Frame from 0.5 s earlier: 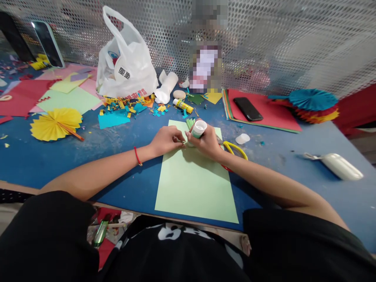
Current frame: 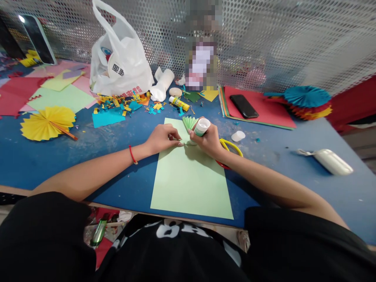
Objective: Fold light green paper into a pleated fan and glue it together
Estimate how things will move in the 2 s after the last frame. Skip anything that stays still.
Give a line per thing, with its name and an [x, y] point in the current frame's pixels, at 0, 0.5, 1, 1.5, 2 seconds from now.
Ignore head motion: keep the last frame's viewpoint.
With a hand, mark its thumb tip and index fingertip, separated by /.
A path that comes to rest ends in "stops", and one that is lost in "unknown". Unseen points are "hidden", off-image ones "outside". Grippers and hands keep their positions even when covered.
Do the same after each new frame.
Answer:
white and teal glue stick: [200, 128] [224, 124] [196, 129] [186, 128] [186, 127]
folded light green paper strip: [187, 143] [189, 142] [184, 143] [178, 140] [173, 140]
left hand: [182, 145]/[179, 141] [182, 145]/[180, 141] [180, 147]/[179, 140] [173, 146]/[174, 129] [171, 144]/[169, 133]
right hand: [188, 131]/[197, 133] [209, 119]/[213, 126] [179, 131]/[190, 134] [172, 132]/[180, 133] [170, 132]/[182, 134]

